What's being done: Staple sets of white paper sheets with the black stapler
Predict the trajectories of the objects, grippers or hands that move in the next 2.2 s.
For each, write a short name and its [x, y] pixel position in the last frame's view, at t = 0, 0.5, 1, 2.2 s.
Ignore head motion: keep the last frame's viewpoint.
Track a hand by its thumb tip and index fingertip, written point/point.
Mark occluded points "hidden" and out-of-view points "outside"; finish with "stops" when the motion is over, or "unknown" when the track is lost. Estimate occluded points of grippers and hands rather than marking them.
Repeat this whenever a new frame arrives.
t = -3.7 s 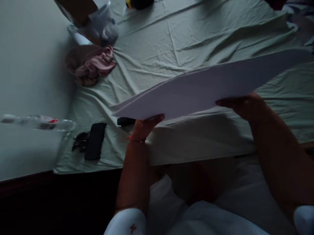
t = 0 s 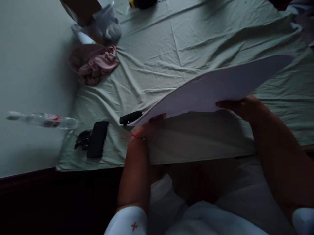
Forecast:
stack of white paper sheets: [206, 90] [197, 76] [189, 83] [186, 86]
right hand: [217, 105]/[222, 96] [219, 97]/[224, 97] [217, 100]/[221, 101] [206, 98]/[212, 98]

